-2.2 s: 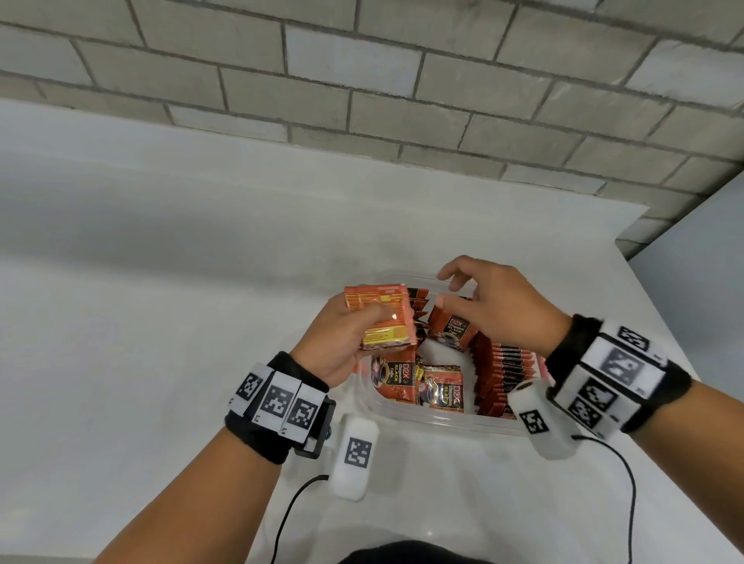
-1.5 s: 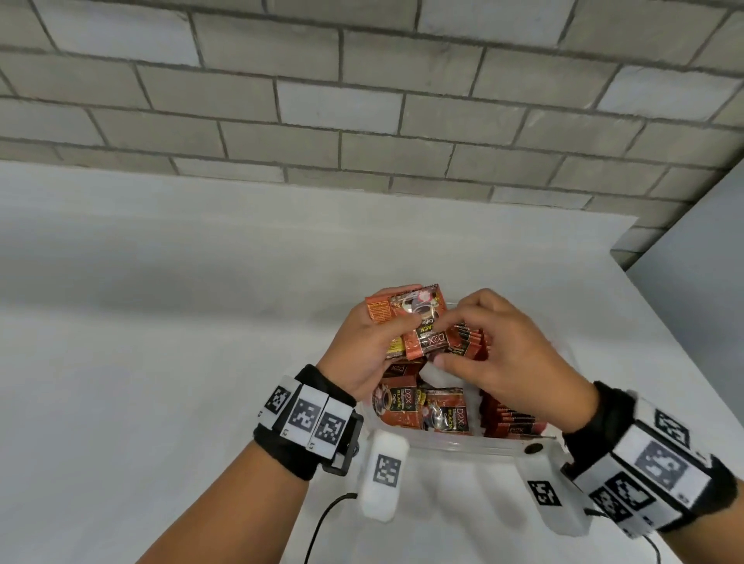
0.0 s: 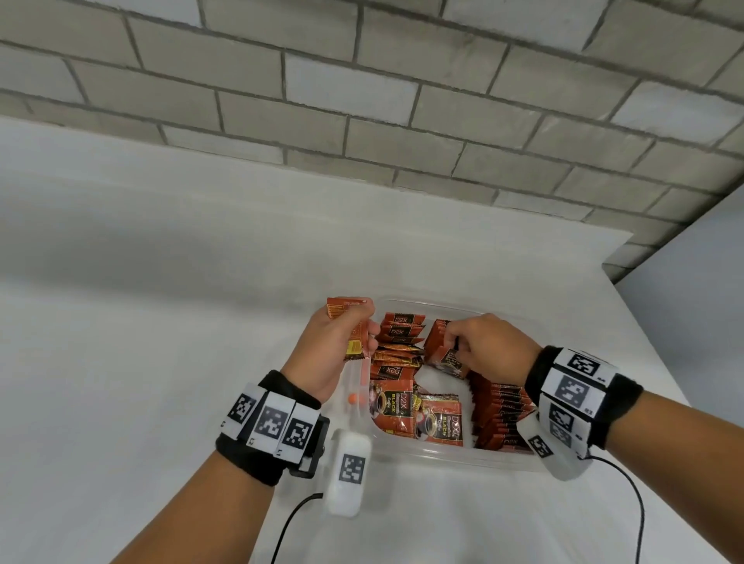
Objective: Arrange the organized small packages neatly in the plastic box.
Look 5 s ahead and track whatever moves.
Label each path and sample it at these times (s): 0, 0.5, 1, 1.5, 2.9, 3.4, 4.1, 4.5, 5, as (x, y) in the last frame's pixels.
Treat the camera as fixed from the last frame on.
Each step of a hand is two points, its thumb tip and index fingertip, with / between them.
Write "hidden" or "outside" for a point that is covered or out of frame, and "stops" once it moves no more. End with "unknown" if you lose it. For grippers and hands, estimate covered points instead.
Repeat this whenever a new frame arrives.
orange coffee sachet: (352, 324) (351, 325) (351, 326) (356, 328) (463, 345) (452, 367) (450, 366) (452, 365) hidden
left hand: (373, 303)/(376, 305) (371, 302)/(377, 304) (373, 303)/(379, 303) (360, 312)/(367, 304) (433, 305)/(433, 304) (373, 354)/(365, 316) stops
right hand: (462, 352)/(447, 349) (468, 347)/(449, 346) (469, 345)/(449, 343) (468, 333)/(466, 327) (479, 340)/(476, 333) (471, 363)/(471, 362) (467, 351)/(469, 349) (461, 356)/(467, 343) (433, 370)/(439, 368)

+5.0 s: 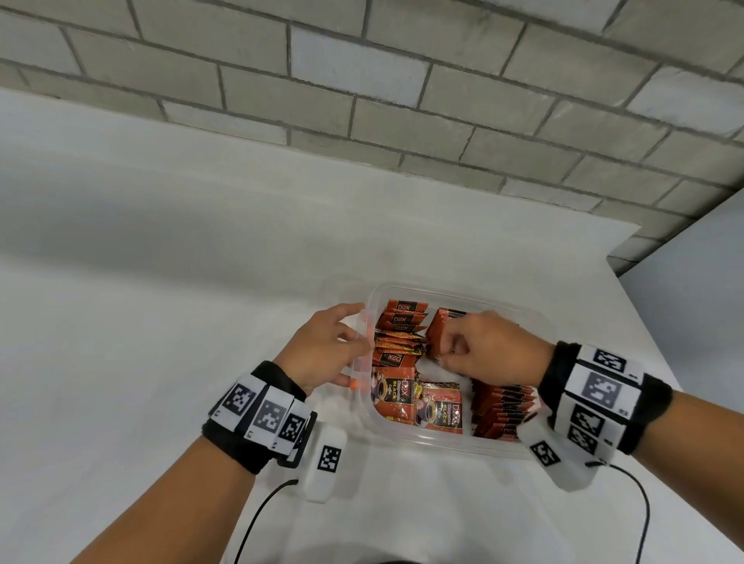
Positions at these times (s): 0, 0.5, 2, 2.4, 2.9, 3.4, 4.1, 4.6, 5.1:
bunch of orange coffee sachets: (438, 407) (438, 409) (409, 393) (404, 397) (407, 399) (497, 368) (518, 366) (495, 343) (486, 330)
left hand: (370, 343)/(364, 304) (369, 342)/(363, 304) (371, 342)/(365, 304) (370, 343)/(364, 304) (370, 342)/(366, 305) (477, 311)/(451, 272) (508, 365)/(536, 350) (492, 354)/(520, 336) (487, 351)/(490, 321)
right hand: (435, 358)/(441, 356) (421, 416)/(423, 381) (400, 395)/(391, 356) (399, 401)/(392, 363) (394, 400)/(397, 379) (491, 362)/(488, 348) (522, 342)/(540, 285) (509, 339)/(515, 307) (520, 326)/(531, 328)

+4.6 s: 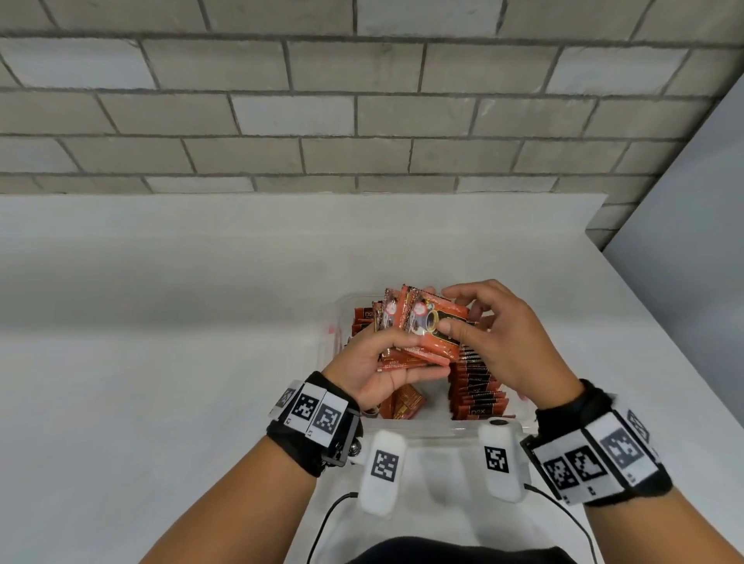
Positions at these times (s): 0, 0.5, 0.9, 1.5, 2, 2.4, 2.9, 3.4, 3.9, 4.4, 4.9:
bunch of orange coffee sachets: (417, 327) (415, 318) (417, 319) (416, 330) (415, 331) (421, 332) (422, 313) (404, 306) (401, 320) (402, 315) (408, 312)
left hand: (421, 337)/(444, 317) (420, 337)/(422, 309) (409, 326)/(419, 313) (421, 328)/(425, 328) (400, 323)/(412, 322) (405, 308)/(420, 319) (418, 324)/(425, 304) (420, 294)/(434, 290) (418, 312)/(428, 304) (421, 283)/(440, 290) (405, 278)/(435, 289)
right hand: (437, 322)/(439, 292) (453, 308)/(463, 309) (455, 309)/(450, 308) (453, 315)/(444, 301) (454, 319)/(439, 302) (443, 325)/(437, 309) (452, 310)/(448, 295) (402, 306)/(400, 260) (388, 353)/(384, 245) (376, 363)/(384, 259) (382, 353)/(392, 262)

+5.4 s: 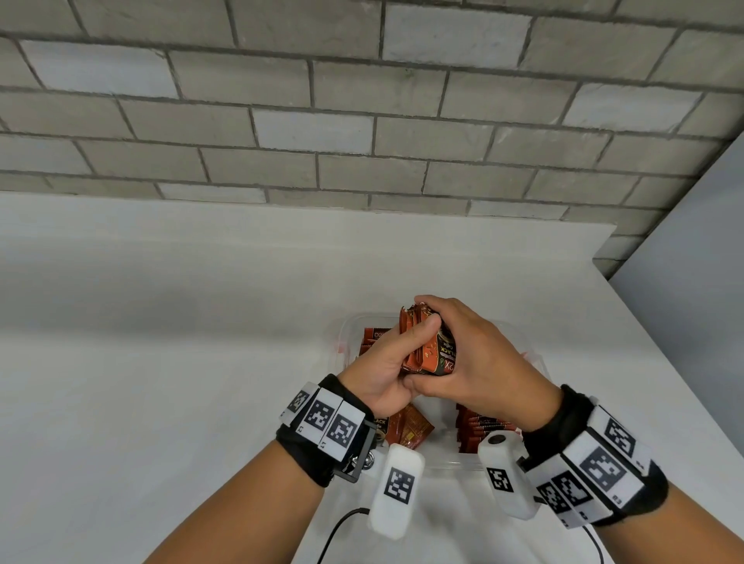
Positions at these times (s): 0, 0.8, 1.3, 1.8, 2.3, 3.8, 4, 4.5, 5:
bunch of orange coffee sachets: (427, 342) (415, 339) (393, 324) (323, 331) (324, 338) (322, 338) (331, 338) (377, 338) (389, 334)
orange coffee sachet: hidden hidden (436, 332) (432, 369) (419, 374) (426, 382) (431, 375) (431, 375) hidden
orange coffee sachet: hidden hidden hidden hidden hidden hidden hidden (413, 311) (417, 358)
left hand: (445, 325)/(459, 323) (432, 340)/(439, 307) (421, 337)/(421, 293) (338, 318)/(344, 313) (336, 325)/(344, 325) (332, 325)/(341, 322) (337, 327)/(349, 314) (388, 321)/(406, 319) (420, 354)/(416, 310)
right hand: (402, 383)/(409, 295) (439, 329)/(453, 310) (442, 336)/(438, 323) (441, 372)/(441, 360) (431, 372)/(430, 366) (428, 371)/(440, 352) (416, 339)/(431, 333) (428, 327)/(439, 321) (419, 345)/(410, 305)

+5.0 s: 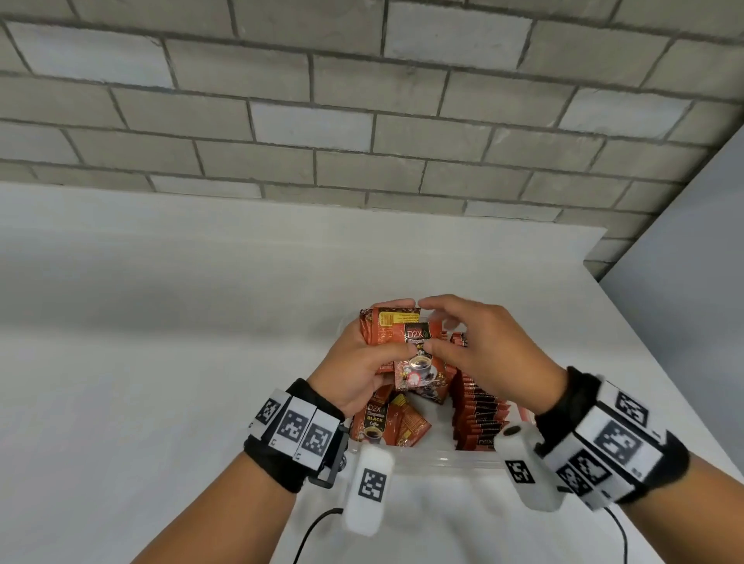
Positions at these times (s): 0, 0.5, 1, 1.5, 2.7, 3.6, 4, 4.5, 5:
bunch of orange coffee sachets: (389, 331) (341, 330) (335, 333) (335, 333) (338, 334) (355, 327) (369, 333) (342, 339) (338, 340)
orange coffee sachet: (418, 355) (430, 383) (427, 381) (426, 379) (429, 379) hidden hidden hidden hidden
orange coffee sachet: hidden hidden hidden hidden hidden (391, 342) (406, 355) (432, 388) (426, 383)
left hand: (421, 352)/(417, 307) (368, 334)/(363, 304) (358, 329)/(357, 310) (358, 328)/(359, 312) (346, 323)/(359, 319) (387, 339)/(395, 317) (400, 344)/(404, 325) (359, 326)/(362, 322) (355, 327)/(360, 325)
right hand: (420, 342)/(411, 302) (443, 381)/(444, 373) (446, 377)/(450, 371) (442, 371)/(446, 364) (426, 356)/(444, 348) (404, 384)/(399, 359) (412, 344)/(402, 319) (439, 384)/(437, 375) (439, 376)/(450, 373)

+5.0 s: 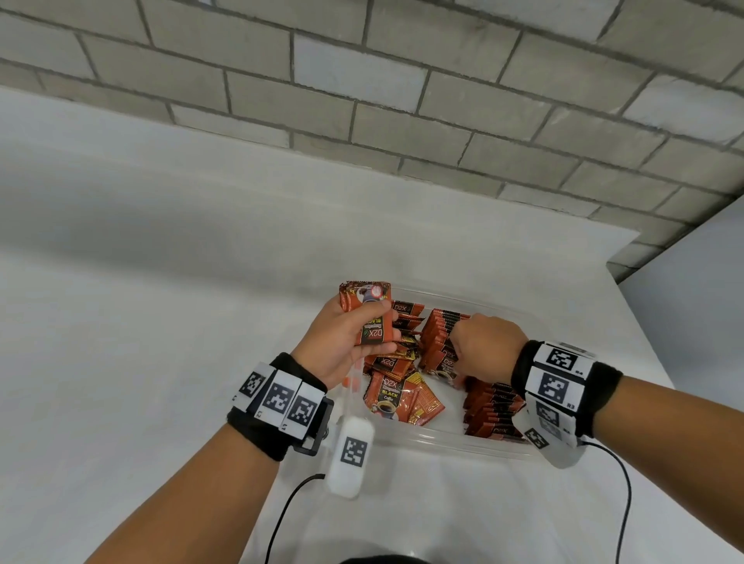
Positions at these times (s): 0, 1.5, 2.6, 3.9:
bunch of orange coffee sachets: (369, 312) (368, 313) (392, 320) (363, 322)
orange coffee sachet: (445, 365) (450, 367) (457, 378) hidden
orange coffee sachet: hidden hidden (435, 331) (455, 374)
left hand: (388, 301)/(393, 298) (380, 300)/(386, 301) (432, 328)/(437, 305) (381, 306)/(388, 306)
right hand: (460, 360)/(473, 359) (458, 355)/(470, 346) (428, 344)/(444, 308) (467, 365)/(468, 363)

